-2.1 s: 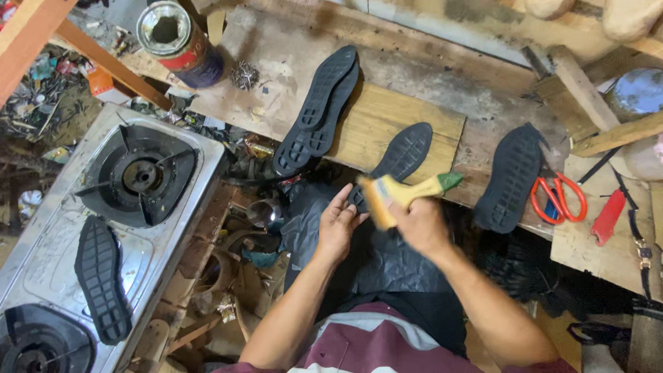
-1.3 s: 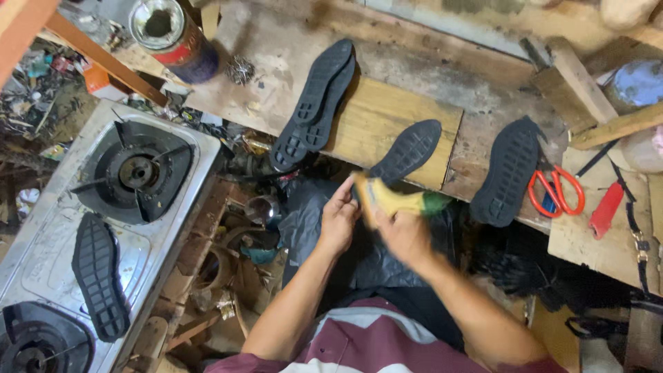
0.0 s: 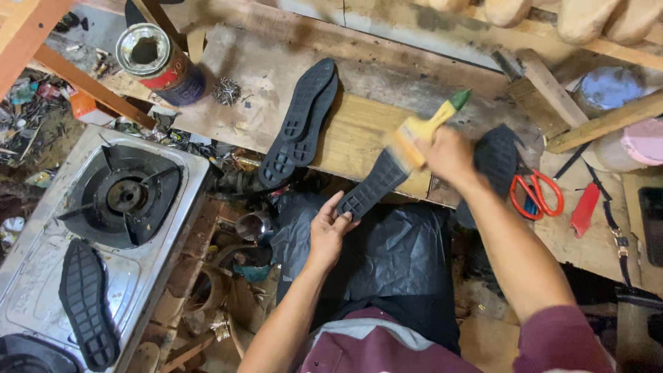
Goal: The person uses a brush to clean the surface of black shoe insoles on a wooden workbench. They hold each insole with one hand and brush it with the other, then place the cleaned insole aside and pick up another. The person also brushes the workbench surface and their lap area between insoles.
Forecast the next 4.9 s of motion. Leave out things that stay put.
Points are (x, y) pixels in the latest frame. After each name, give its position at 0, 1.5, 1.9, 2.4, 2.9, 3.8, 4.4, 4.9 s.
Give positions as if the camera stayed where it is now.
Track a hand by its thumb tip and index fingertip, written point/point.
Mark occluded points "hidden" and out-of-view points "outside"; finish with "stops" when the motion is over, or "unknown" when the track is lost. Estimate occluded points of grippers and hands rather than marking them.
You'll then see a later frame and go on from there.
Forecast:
yellow brush with green handle tip: (425, 130) (396, 83) (327, 201) (384, 100) (371, 113) (395, 263) (393, 257) (385, 251)
black shoe insole: (381, 178) (357, 159) (357, 154) (351, 160) (348, 164) (487, 138) (486, 172) (486, 172)
left hand: (348, 215)/(342, 194) (328, 197)/(337, 186) (291, 186)/(341, 185) (328, 193)/(333, 179) (327, 197)/(332, 186) (484, 208)/(509, 183) (368, 138)/(365, 117) (311, 120)/(294, 105)
right hand: (416, 140)/(425, 143) (389, 94)/(395, 97) (333, 210)/(346, 203) (377, 110)/(379, 108) (365, 128)/(379, 134) (386, 269)/(388, 268) (388, 266)/(389, 257) (378, 260)/(381, 255)

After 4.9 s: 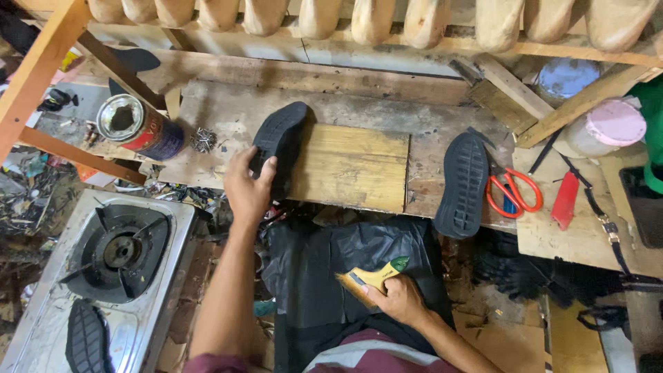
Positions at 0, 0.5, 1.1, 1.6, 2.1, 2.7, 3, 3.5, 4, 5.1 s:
yellow brush with green handle tip: (373, 278) (367, 278) (362, 213) (370, 142) (342, 227) (347, 237) (349, 236) (354, 215) (348, 158) (338, 200)
black shoe insole: (276, 143) (343, 193) (347, 187) (341, 195) (350, 184) (356, 182) (356, 183) (355, 182) (347, 193) (343, 175)
left hand: (272, 162)/(255, 150) (315, 237)/(310, 219) (318, 246)/(313, 219) (318, 241)/(314, 214) (318, 240)/(315, 211) (324, 242)/(319, 212) (324, 244)/(316, 208) (321, 241)/(317, 211) (322, 230)/(319, 209) (294, 224)/(303, 210)
right hand: (366, 288)/(370, 282) (360, 288)/(363, 277) (352, 227)/(359, 226) (355, 157)/(362, 153) (335, 227)/(347, 227) (340, 238)/(345, 230) (342, 239)/(354, 236) (338, 238)/(343, 232) (351, 177)/(362, 179) (332, 213)/(333, 200)

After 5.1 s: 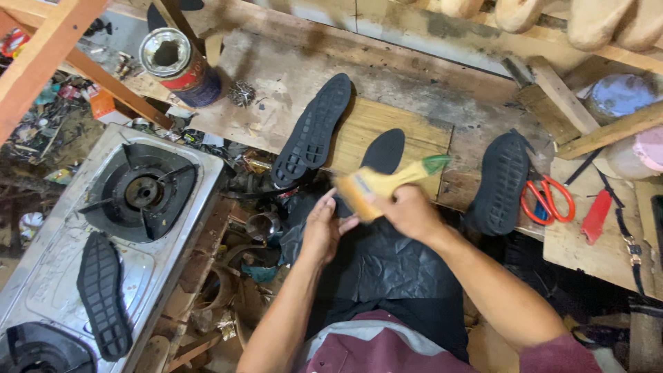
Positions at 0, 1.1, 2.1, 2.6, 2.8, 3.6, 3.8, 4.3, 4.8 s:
yellow brush with green handle tip: (383, 184) (402, 115) (391, 259) (402, 257) (399, 256) (411, 200) (388, 154) (396, 157) (390, 186)
black shoe insole: (378, 162) (372, 172) (509, 190) (506, 183) stops
black shoe insole: (324, 121) (324, 121) (324, 121) (324, 121) (324, 121) (365, 177) (359, 180) (359, 178) (376, 162)
left hand: (330, 201)/(338, 189) (339, 201)/(340, 188) (509, 245)/(527, 227) (451, 203)/(456, 186) (366, 162)/(368, 136) (338, 215)/(341, 199) (338, 210)/(334, 190) (336, 210)/(334, 191) (321, 195)/(339, 184)
right hand: (377, 195)/(378, 184) (399, 130)/(406, 134) (396, 275)/(402, 264) (396, 264)/(400, 260) (394, 263)/(398, 262) (397, 211)/(400, 211) (379, 167)/(385, 160) (383, 169)/(387, 171) (372, 197)/(385, 206)

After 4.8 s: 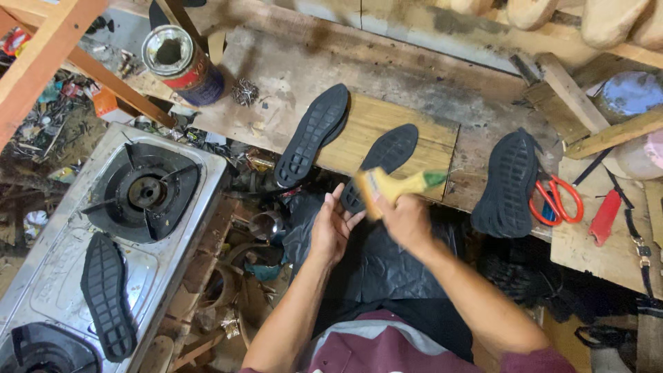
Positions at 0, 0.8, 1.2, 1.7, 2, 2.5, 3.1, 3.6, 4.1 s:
yellow brush with green handle tip: (396, 188) (372, 225) (389, 158) (357, 200) (427, 126) (441, 143) (400, 127) (378, 163) (373, 161)
black shoe insole: (381, 163) (382, 170) (373, 180) (384, 164) (375, 172) (373, 176) (362, 177) stops
left hand: (327, 197)/(344, 186) (324, 195)/(349, 187) (346, 207)/(344, 190) (329, 196)/(347, 186) (347, 204)/(346, 186) (356, 219)/(356, 193) (333, 208)/(341, 204) (325, 202)/(340, 192) (333, 198)/(340, 185)
right hand: (378, 199)/(391, 208) (364, 235)/(363, 221) (379, 177)/(388, 174) (359, 215)/(365, 208) (411, 136)/(415, 137) (417, 155)/(418, 151) (388, 138)/(392, 141) (362, 179)/(370, 184) (365, 173)/(379, 171)

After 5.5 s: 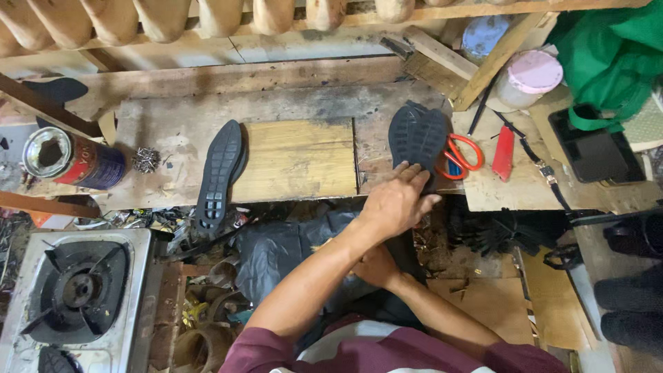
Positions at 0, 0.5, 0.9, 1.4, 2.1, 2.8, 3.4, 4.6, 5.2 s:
yellow brush with green handle tip: (327, 247) (335, 250) (351, 248) (337, 239) (295, 120) (290, 213) (290, 218) (286, 181) (282, 198)
black shoe insole: (426, 145) (407, 148) (409, 140) stops
black shoe insole: (220, 172) (220, 172) (220, 172) (220, 162) (286, 186) (291, 171) (298, 166) stops
left hand: (430, 199)/(423, 175) (419, 190)/(412, 174) (377, 184)/(367, 162) (219, 198)/(195, 181) (268, 229)/(258, 211) (240, 219)/(262, 202) (244, 212)/(271, 194) (258, 214)/(271, 198) (243, 215)/(265, 198)
right hand: (346, 260)/(346, 245) (343, 262)/(349, 253) (340, 256)/(352, 250) (331, 252)/(349, 251) (284, 137)/(290, 130) (283, 218)/(287, 208) (283, 222)/(287, 212) (285, 199)/(298, 193) (279, 215)/(285, 208)

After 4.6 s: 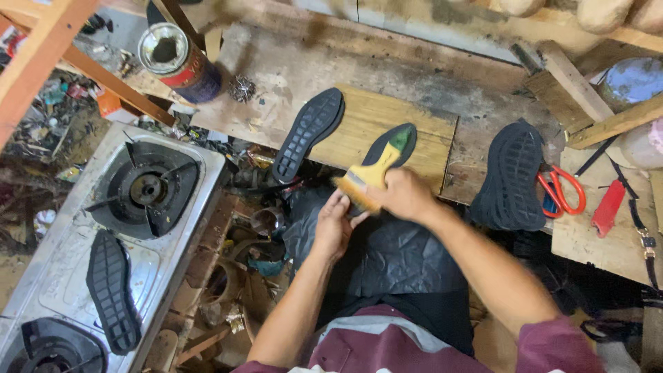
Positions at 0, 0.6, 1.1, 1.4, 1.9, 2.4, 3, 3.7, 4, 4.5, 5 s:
yellow brush with green handle tip: (376, 172) (371, 189) (367, 168) (412, 175) (369, 181) (373, 152) (402, 109) (395, 154) (419, 169) (423, 175) (367, 159)
black shoe insole: (379, 161) (381, 162) (382, 161) (382, 163) (378, 154) (383, 135) (373, 159) (369, 166) (367, 168) (354, 172) (352, 179)
left hand: (339, 195)/(351, 183) (325, 191)/(347, 181) (342, 196)/(347, 182) (356, 214)/(352, 190) (332, 197)/(347, 190) (355, 188)/(355, 176) (343, 202)/(334, 182) (343, 205)/(334, 184) (344, 215)/(334, 180) (332, 212)/(329, 196) (332, 214)/(325, 191)
right hand: (370, 190)/(382, 188) (365, 204)/(369, 199) (374, 185)/(382, 179) (400, 189)/(403, 184) (357, 193)/(358, 184) (366, 164)/(374, 156) (396, 129)/(405, 131) (374, 177)/(390, 185) (402, 184)/(407, 185) (399, 184)/(400, 175) (370, 180)/(383, 181)

